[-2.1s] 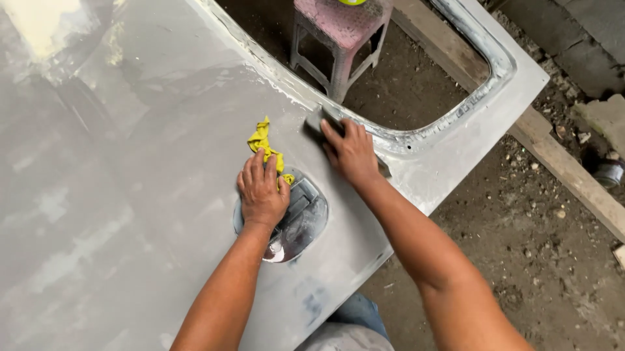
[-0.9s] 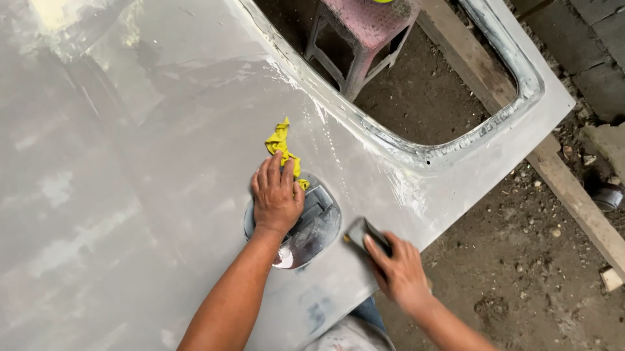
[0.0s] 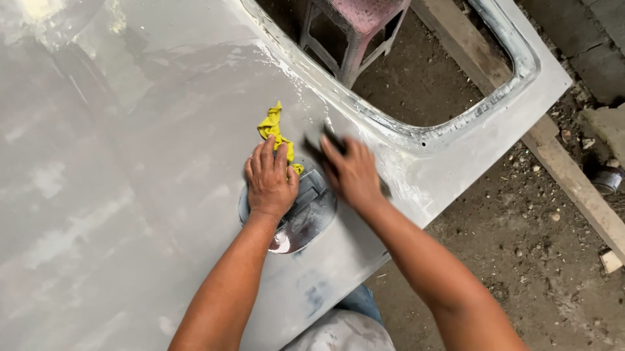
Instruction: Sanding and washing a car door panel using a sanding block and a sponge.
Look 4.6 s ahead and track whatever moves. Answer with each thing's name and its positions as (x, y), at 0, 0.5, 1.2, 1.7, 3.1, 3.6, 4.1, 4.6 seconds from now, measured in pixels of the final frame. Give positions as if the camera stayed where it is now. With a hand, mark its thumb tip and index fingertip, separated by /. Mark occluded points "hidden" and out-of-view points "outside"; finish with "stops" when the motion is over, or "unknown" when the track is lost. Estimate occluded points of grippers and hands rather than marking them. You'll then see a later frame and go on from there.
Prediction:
long dark sanding block: (344, 166) (385, 250) (392, 260) (382, 226) (384, 258) (407, 223) (449, 162) (392, 185)
yellow and gray rag bundle: (276, 143) (278, 143) (276, 144) (272, 146) (351, 171) (347, 165) (343, 163) (334, 160)
left hand: (290, 169)/(283, 144) (291, 171)/(283, 146) (289, 170)/(281, 145) (285, 171)/(277, 147) (349, 198)/(357, 176) (346, 188)/(349, 170) (345, 188)/(347, 167) (336, 179)/(332, 158)
right hand: (327, 165)/(324, 136) (378, 254)/(371, 231) (379, 267)/(379, 241) (370, 229)/(375, 201) (373, 261)/(380, 234) (397, 225)/(405, 199) (437, 156)/(456, 138) (373, 178)/(382, 152)

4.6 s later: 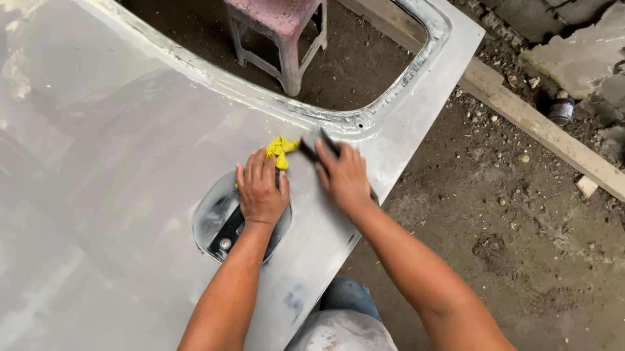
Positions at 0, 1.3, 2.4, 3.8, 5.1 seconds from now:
long dark sanding block: (337, 170) (306, 172) (392, 198) outside outside
yellow and gray rag bundle: (276, 159) (241, 150) (317, 165) outside outside
left hand: (283, 176)/(274, 158) (246, 157)/(238, 148) (314, 192)/(316, 168) outside outside
right hand: (318, 168)/(320, 141) (285, 169)/(278, 144) (379, 182)/(391, 157) outside outside

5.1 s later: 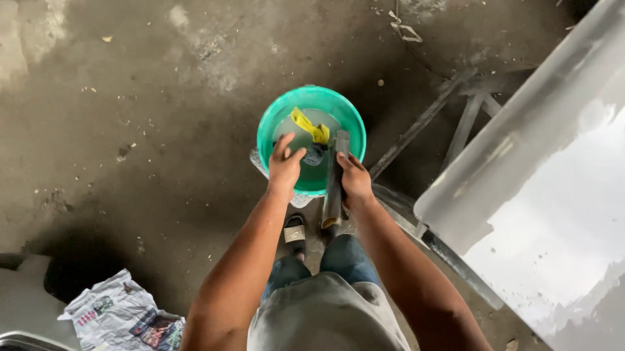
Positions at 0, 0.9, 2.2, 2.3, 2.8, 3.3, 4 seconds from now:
long dark sanding block: (336, 178) (315, 181) (315, 191) (316, 193) (299, 197) (347, 179) (527, 320)
yellow and gray rag bundle: (312, 139) hidden hidden (303, 161) (293, 164) (341, 158) (513, 275)
left hand: (304, 152)/(295, 134) (306, 182)/(305, 184) (304, 155)/(301, 153) (305, 162)/(303, 161) (295, 150)/(295, 148) (343, 141)/(349, 151) (513, 289)/(522, 256)
right hand: (341, 153)/(336, 149) (327, 153)/(327, 151) (322, 161)/(321, 165) (322, 165)/(316, 172) (302, 166)/(297, 160) (364, 157)/(368, 154) (561, 319)/(556, 315)

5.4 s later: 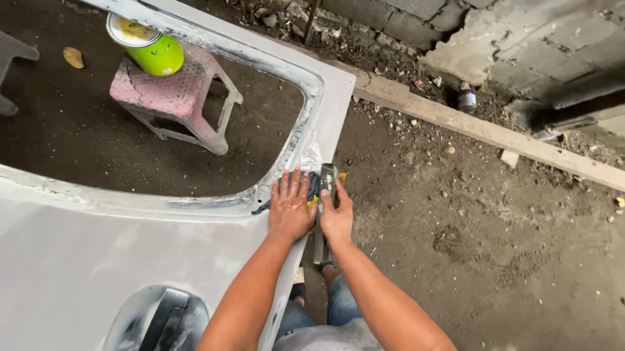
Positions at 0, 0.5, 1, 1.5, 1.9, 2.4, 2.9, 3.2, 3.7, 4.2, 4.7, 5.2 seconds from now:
long dark sanding block: (325, 213) (342, 163) (351, 156) (342, 171) (282, 267) (308, 171) (310, 161) (283, 260) (293, 206) (307, 172) (301, 204) (296, 269)
yellow and gray rag bundle: (305, 190) (329, 130) (336, 111) (275, 225) (207, 235) (211, 238) (210, 240) (209, 236) (223, 235) (238, 240) (246, 234) (244, 235)
left hand: (316, 203)/(304, 173) (336, 139)/(325, 115) (339, 120)/(328, 96) (276, 237)/(265, 207) (212, 242)/(182, 228) (215, 248)/(183, 229) (217, 248)/(185, 228) (218, 245)/(186, 227) (231, 244)/(206, 222) (243, 252)/(224, 225) (250, 245)/(230, 221) (249, 246)/(229, 222)
right hand: (325, 193)/(337, 183) (344, 142)/(351, 135) (352, 138)/(358, 133) (336, 153)/(346, 138) (272, 277)/(264, 254) (296, 174)/(297, 156) (296, 163)/(298, 146) (275, 268)/(262, 246) (284, 213)/(283, 192) (293, 173)/(299, 153) (290, 210)/(289, 188) (285, 276)/(278, 251)

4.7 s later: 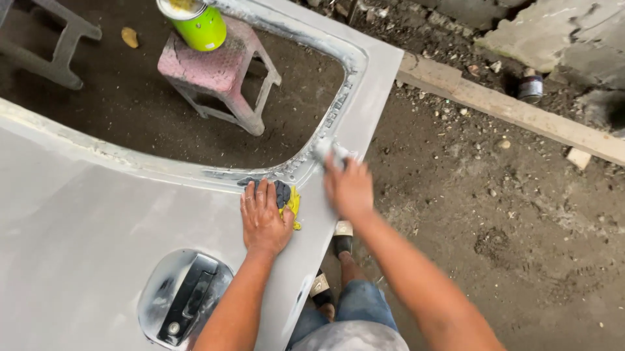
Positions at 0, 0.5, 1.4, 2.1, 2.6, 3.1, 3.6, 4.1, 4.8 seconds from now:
long dark sanding block: (341, 174) (331, 238) (349, 127) (328, 150) (341, 150) (329, 221) (329, 234) (364, 147) (378, 119)
yellow and gray rag bundle: (282, 199) (280, 200) (271, 200) (250, 206) (251, 206) (254, 203) (257, 201) (319, 183) (355, 144)
left hand: (285, 209)/(267, 184) (285, 210)/(266, 185) (272, 213)/(256, 188) (255, 214)/(230, 193) (257, 213)/(231, 192) (259, 213)/(233, 192) (264, 212)/(240, 190) (323, 197)/(307, 165) (363, 153)/(348, 124)
right hand: (329, 179)/(329, 156) (319, 244)/(314, 216) (334, 129)/(340, 107) (315, 151)/(320, 128) (329, 151)/(332, 134) (317, 228)/(310, 203) (318, 240)/(314, 212) (353, 150)/(357, 125) (365, 125)/(370, 100)

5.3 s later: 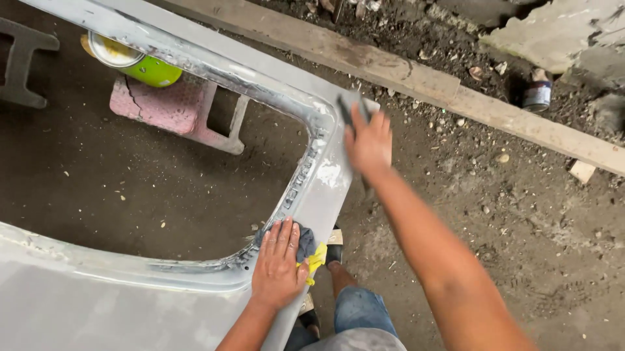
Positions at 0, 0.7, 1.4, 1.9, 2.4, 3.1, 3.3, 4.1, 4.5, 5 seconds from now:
long dark sanding block: (361, 137) (351, 167) (344, 220) (362, 143) (368, 118) (361, 137) (354, 223) (363, 154) (343, 232) (375, 106)
left hand: (304, 261)/(292, 224) (305, 261)/(293, 222) (311, 261)/(305, 224) (312, 263)/(306, 226) (312, 261)/(307, 226) (311, 261)/(306, 225) (312, 261)/(307, 225) (311, 267)/(304, 230) (308, 269)/(299, 232) (310, 272)/(300, 234)
right hand: (348, 131)/(356, 103) (338, 168)/(339, 142) (333, 223)/(332, 194) (349, 140)/(355, 114) (355, 116)/(363, 91) (348, 133)/(353, 107) (340, 234)/(339, 204) (351, 152)/(351, 126) (332, 238)/(328, 210) (362, 105)/(371, 79)

